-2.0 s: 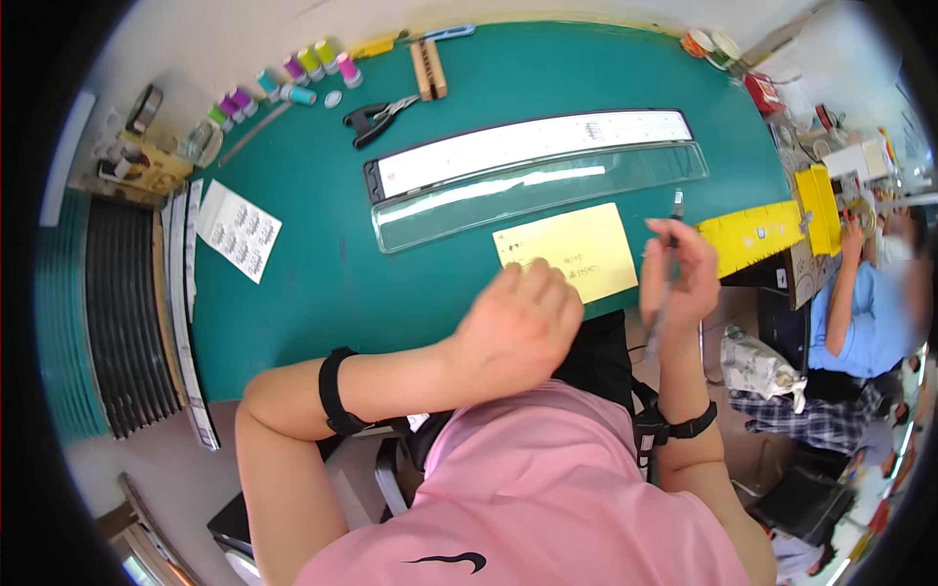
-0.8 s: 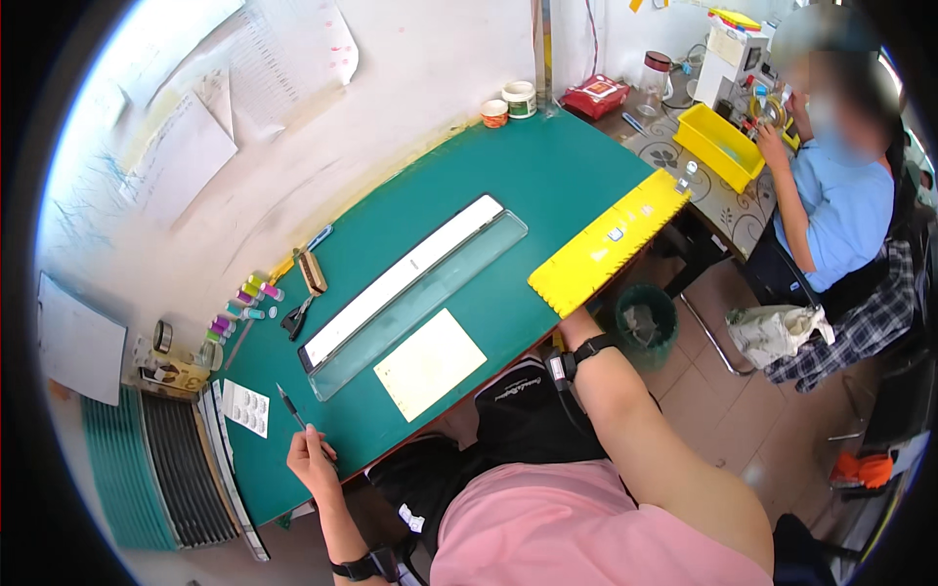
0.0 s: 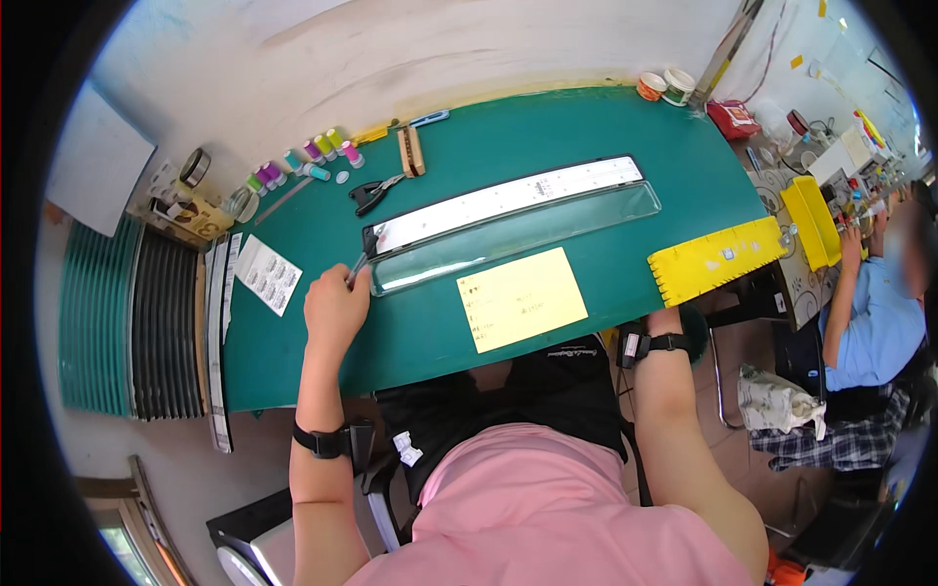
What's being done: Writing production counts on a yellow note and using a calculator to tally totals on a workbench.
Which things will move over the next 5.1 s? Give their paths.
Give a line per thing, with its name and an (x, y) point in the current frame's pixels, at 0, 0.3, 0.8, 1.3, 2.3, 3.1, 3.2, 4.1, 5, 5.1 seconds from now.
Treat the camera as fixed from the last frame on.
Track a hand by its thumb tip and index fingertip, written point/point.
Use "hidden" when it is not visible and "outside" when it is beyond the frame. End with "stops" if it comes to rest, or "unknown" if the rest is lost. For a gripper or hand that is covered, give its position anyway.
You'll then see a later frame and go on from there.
black and clear pen: (356, 270) (358, 259) (276, 282) (453, 328) (616, 301) (618, 294) (621, 293) (608, 348) (655, 302) (654, 301)
black calculator: hidden hidden hidden (633, 302) (570, 266) (557, 255) stops
yellow note paper: (522, 299) (522, 299) (522, 299) (522, 299) (522, 299) (469, 314) stops
left hand: (362, 269)/(347, 287) (357, 271)/(347, 287) (280, 289)/(282, 310) (447, 343)/(450, 321) (456, 383)/(446, 345) (435, 372)/(427, 330) (430, 365)/(418, 320) (432, 362)/(418, 311) (431, 506)/(433, 507) (429, 510)/(432, 511)
right hand: (653, 254)/(653, 234) (653, 260)/(652, 242) (648, 308)/(643, 298) (684, 327)/(664, 316) (574, 338)/(602, 254) (568, 334)/(606, 249) (569, 333)/(609, 249) (559, 351)/(594, 339) (627, 279)/(645, 270) (625, 279)/(645, 270)

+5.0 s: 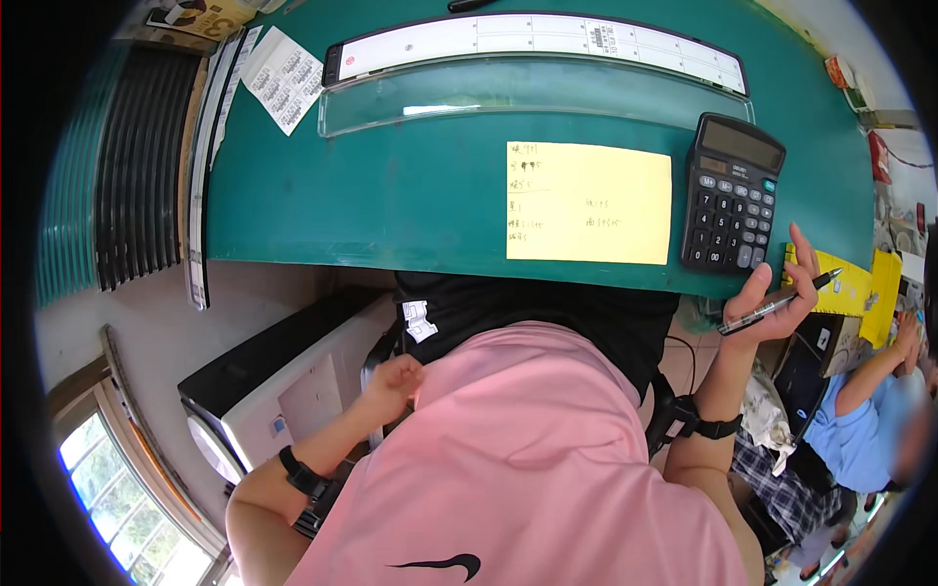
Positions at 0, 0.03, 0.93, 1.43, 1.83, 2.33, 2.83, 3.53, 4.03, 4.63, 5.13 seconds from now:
black and clear pen: (780, 305) (780, 304) (598, 258) (587, 252) (585, 249) (596, 250) (600, 252) (594, 248) (588, 250) (591, 269) (606, 292)
left hand: (426, 388)/(427, 390) (422, 390)/(425, 393) (434, 403)/(432, 413) (434, 404)/(426, 393) (442, 400)/(447, 374) (443, 397)/(451, 376) (434, 410)/(437, 399) (435, 411)/(439, 400) stops
right hand: (767, 260)/(788, 265) (766, 260)/(787, 265) (591, 262)/(579, 231) (578, 254)/(566, 222) (576, 253)/(565, 216) (584, 253)/(585, 214) (587, 254)/(588, 215) (585, 251)/(581, 215) (584, 251)/(576, 218) (587, 271)/(574, 239) (597, 293)/(589, 259)

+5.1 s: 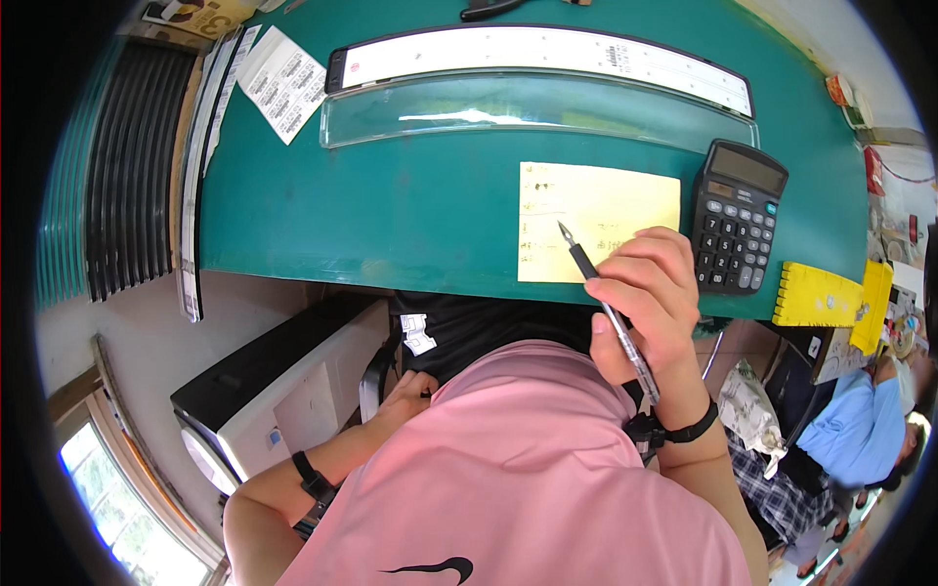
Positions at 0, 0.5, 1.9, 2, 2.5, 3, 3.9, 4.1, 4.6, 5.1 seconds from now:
black and clear pen: (611, 312) (765, 315) (704, 318) (677, 301) (603, 269) (614, 283) (615, 263) (620, 305) (597, 324) (594, 322)
left hand: (434, 420)/(439, 406) (422, 397)/(418, 382) (429, 422)/(438, 408) (427, 426)/(438, 411) (435, 423)/(446, 404) (426, 427)/(434, 414) (432, 429)/(443, 411) (435, 422)/(444, 405) (426, 427)/(439, 413) (426, 419)/(423, 411)
right hand: (601, 312)/(596, 280) (725, 308)/(730, 251) (701, 371)/(712, 276) (652, 344)/(662, 267) (589, 278)/(586, 246) (599, 287)/(595, 262) (598, 263)/(599, 237) (603, 302)/(601, 280) (588, 324)/(583, 307) (578, 327)/(580, 301)

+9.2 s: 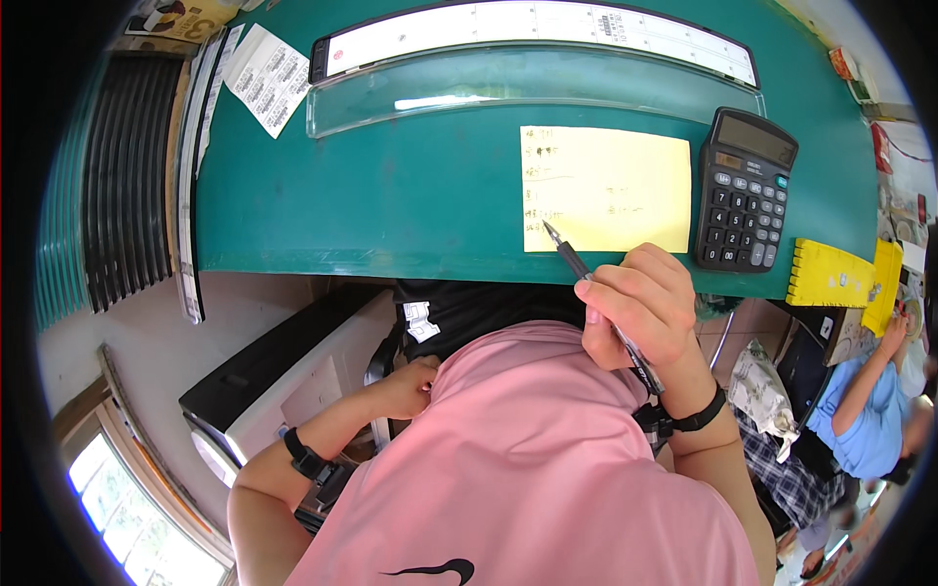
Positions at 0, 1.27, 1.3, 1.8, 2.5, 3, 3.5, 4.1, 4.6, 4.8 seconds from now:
left hand: (439, 403)/(456, 393) (434, 407)/(432, 394) (433, 407)/(431, 396) (428, 402)/(428, 394) (429, 415)/(425, 405) (426, 420)/(421, 406) (435, 423)/(429, 409) (440, 423)/(438, 405) (439, 419)/(438, 404) (433, 433)/(425, 419)

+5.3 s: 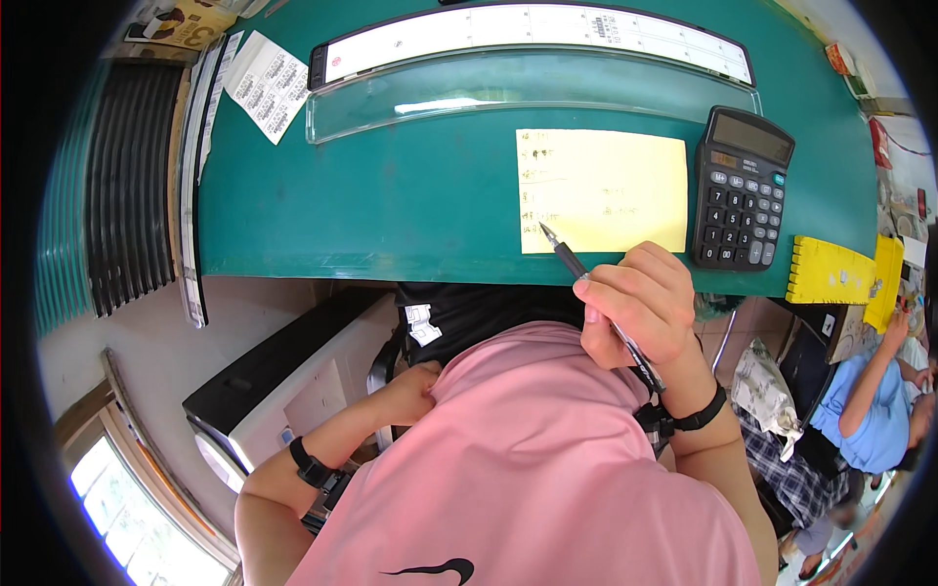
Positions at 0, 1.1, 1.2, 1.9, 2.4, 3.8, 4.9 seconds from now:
left hand: (449, 406)/(455, 397) (436, 400)/(449, 385) (438, 399)/(451, 384) (441, 401)/(457, 380) (434, 397)/(454, 383) (510, 240)/(518, 152) unknown

